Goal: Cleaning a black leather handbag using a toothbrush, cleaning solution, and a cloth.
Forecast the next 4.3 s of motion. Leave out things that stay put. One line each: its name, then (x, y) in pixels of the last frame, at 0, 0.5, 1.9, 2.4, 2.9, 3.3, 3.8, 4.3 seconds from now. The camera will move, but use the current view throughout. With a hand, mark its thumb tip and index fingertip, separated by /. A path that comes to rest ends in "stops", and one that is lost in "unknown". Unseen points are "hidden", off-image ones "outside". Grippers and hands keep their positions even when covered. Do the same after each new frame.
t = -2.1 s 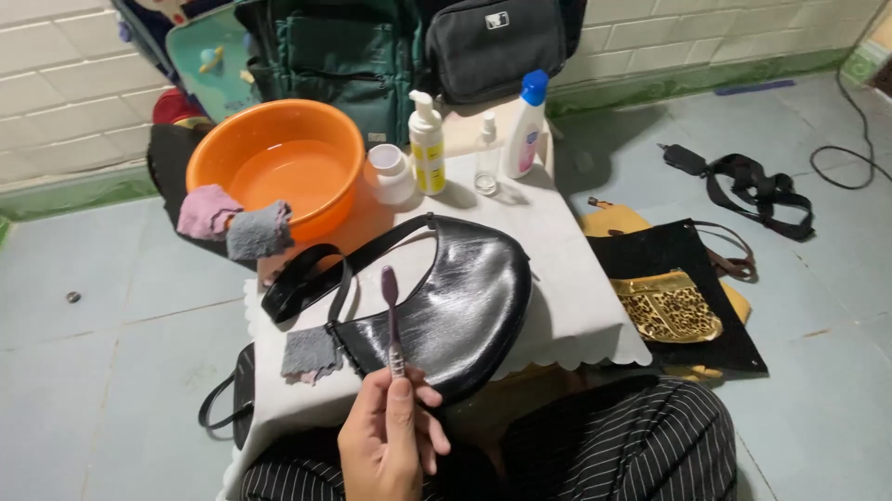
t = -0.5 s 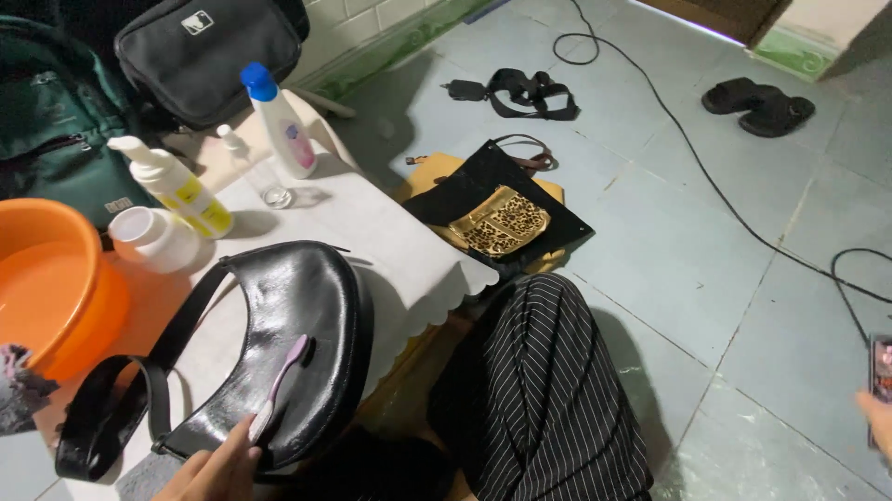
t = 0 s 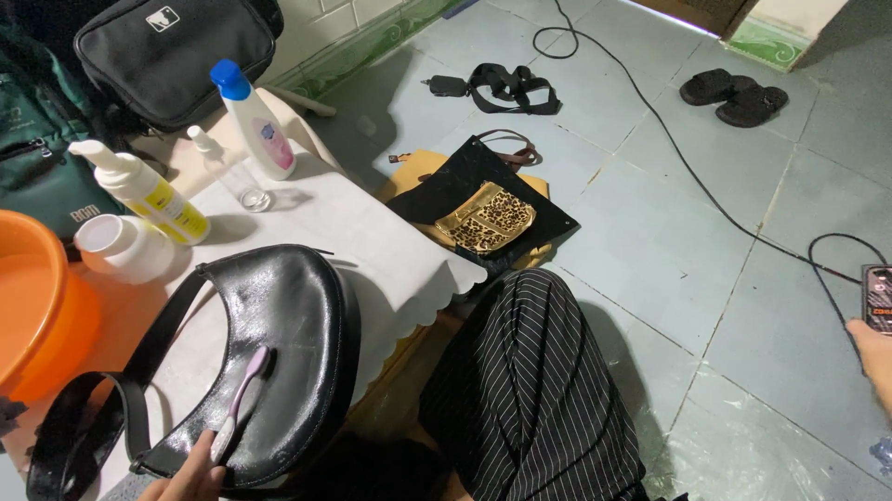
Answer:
purple and white toothbrush: (237, 404) (234, 409) (249, 390) (212, 412) (244, 414) (242, 406) (259, 413) (258, 418)
smartphone: hidden hidden (748, 453) (807, 394) (839, 344) (839, 344) (830, 346) (818, 345)
left hand: (213, 466)/(203, 440) (210, 468)/(200, 440) (223, 452)/(222, 428) (184, 475)/(183, 444) (218, 487)/(224, 458) (211, 465)/(210, 444) (230, 473)/(228, 447) (224, 486)/(231, 448)

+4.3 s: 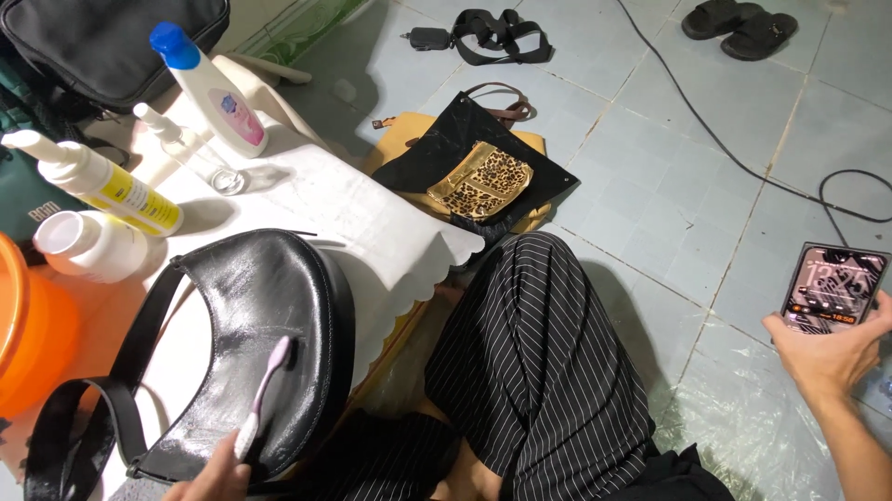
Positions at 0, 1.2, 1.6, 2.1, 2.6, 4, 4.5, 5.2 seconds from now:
purple and white toothbrush: (259, 399) (221, 406) (197, 406) (338, 387) (321, 324) (252, 385) (209, 428) (265, 407)
left hand: (233, 467)/(236, 431) (205, 465)/(210, 463) (190, 461)/(192, 455) (379, 440)/(359, 400) (321, 485)/(274, 456) (81, 498)/(145, 484) outside/(144, 482) outside/(140, 472)

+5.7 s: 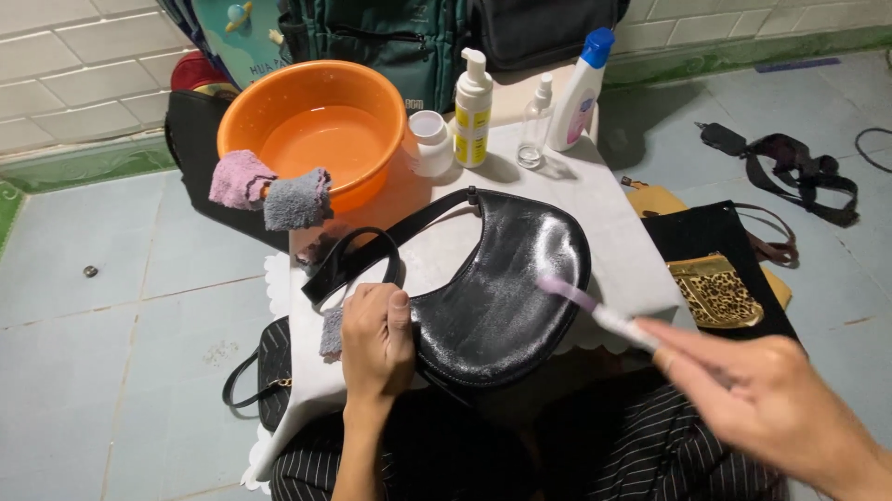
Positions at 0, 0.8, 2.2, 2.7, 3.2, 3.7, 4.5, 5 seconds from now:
black leather handbag: (507, 295) (510, 296) (508, 299) (504, 302) (560, 307) (542, 280) (535, 269) (535, 269)
purple and white toothbrush: (606, 317) (534, 420) (534, 311) (548, 253) (742, 325) (642, 263) (643, 278) (643, 278)
small gray and pink cloth: (332, 333) (332, 333) (332, 333) (332, 333) (332, 333) (332, 333) (370, 333) (493, 396)
left hand: (400, 292)/(402, 327) (403, 293)/(403, 327) (401, 294)/(399, 331) (399, 298)/(403, 329) (446, 312)/(445, 330) (422, 240)/(419, 254) (373, 336)/(357, 337) (489, 367)/(488, 372)
right hand: (660, 399)/(619, 356) (580, 480)/(577, 435) (594, 330)/(565, 297) (595, 283)/(571, 257) (738, 375)/(735, 340) (636, 269)/(644, 250) (674, 296)/(684, 267) (507, 431)/(493, 371)

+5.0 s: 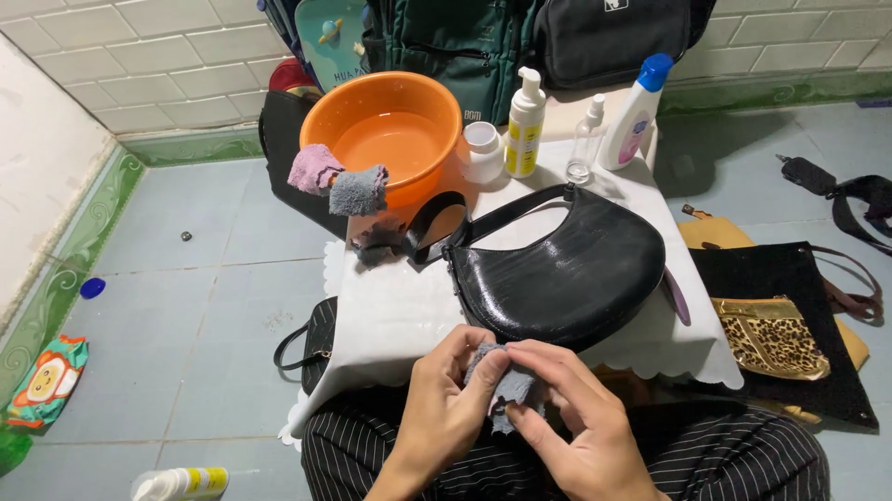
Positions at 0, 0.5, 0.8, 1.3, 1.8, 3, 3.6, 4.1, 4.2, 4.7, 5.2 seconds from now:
small gray and pink cloth: (505, 381) (484, 366) (442, 349) (377, 157) (371, 75) (361, 35) (398, 133) (526, 304) (522, 312) (545, 212) (465, 278)
left hand: (504, 354)/(504, 361) (494, 392)/(488, 350) (438, 329)/(455, 318) (379, 162)/(396, 129) (365, 53)/(390, 74) (342, 45)/(345, 34) (415, 162)/(400, 117) (502, 280)/(509, 254) (529, 315)/(514, 257) (447, 250)/(462, 228) (457, 263)/(466, 252)
right hand: (515, 417)/(508, 359) (498, 351)/(503, 338) (470, 376)/(467, 353) (408, 175)/(391, 147) (382, 66)/(365, 46) (377, 3)/(389, 55) (413, 140)/(409, 124) (548, 298)/(535, 294) (535, 325)/(542, 318) (554, 238)/(563, 218) (517, 279)/(461, 283)

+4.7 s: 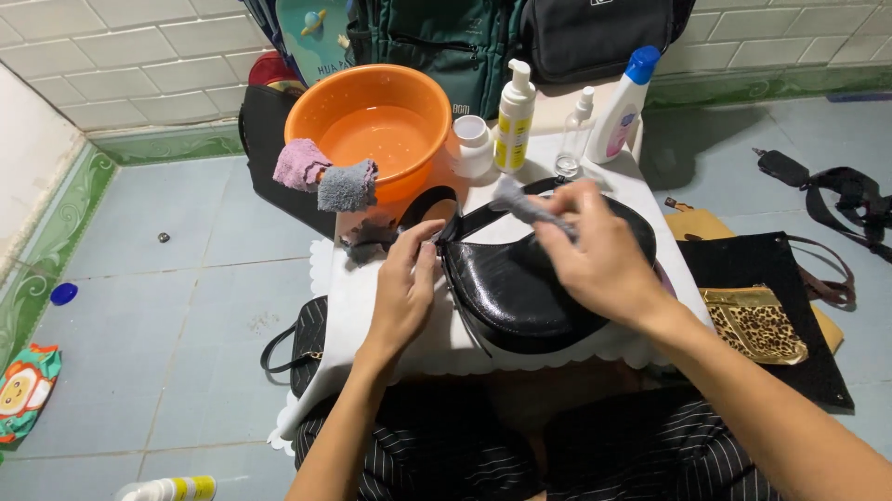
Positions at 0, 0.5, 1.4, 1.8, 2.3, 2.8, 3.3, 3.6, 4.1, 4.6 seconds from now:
black leather handbag: (544, 285) (565, 267) (556, 280) (564, 270) (563, 276) (565, 276) (551, 292) (562, 281) stops
small gray and pink cloth: (527, 207) (450, 275) (650, 218) (492, 277) (512, 271) (522, 276) (595, 242) (605, 219) (625, 174) (560, 202)
left hand: (431, 247)/(445, 224) (441, 259)/(450, 249) (479, 288)/(472, 242) (454, 268)/(473, 253) (461, 256)/(466, 265) (468, 254)/(465, 269) stops
right hand: (537, 233)/(544, 213) (500, 275)/(445, 280) (665, 251)/(654, 205) (461, 357)/(467, 291) (489, 374)/(489, 275) (508, 403)/(499, 279) (673, 313)/(579, 256) (699, 213)/(654, 184) (646, 212)/(612, 162) (584, 210)/(580, 197)

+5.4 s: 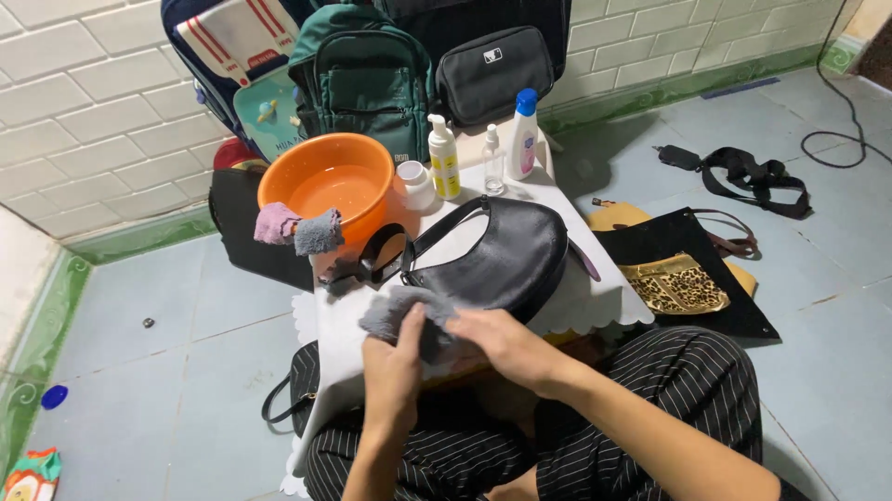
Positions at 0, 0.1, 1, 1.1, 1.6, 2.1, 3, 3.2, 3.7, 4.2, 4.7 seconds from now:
black leather handbag: (502, 264) (502, 264) (502, 264) (500, 265) (510, 262) (504, 259) (509, 283) (514, 303) (480, 281) (474, 265) (460, 265)
small gray and pink cloth: (407, 319) (371, 319) (352, 315) stops
left hand: (415, 312)/(425, 303) (377, 311)/(380, 306) (435, 318)/(402, 316) (438, 316)/(405, 318) (462, 311)/(419, 311) (481, 267)/(438, 286) (422, 294)/(391, 267) (395, 269)/(370, 244) (409, 248)/(415, 251) (443, 273)/(413, 236) (459, 334)/(404, 273)
right hand: (460, 320)/(439, 337) (455, 332)/(431, 327) (551, 279)/(537, 258) (624, 249)/(582, 220) (734, 221)/(746, 251) (534, 299)/(529, 255) (545, 305)/(526, 303) (551, 325)/(535, 326) (516, 297)/(502, 304) (524, 301)/(531, 306) (482, 164)/(495, 122)

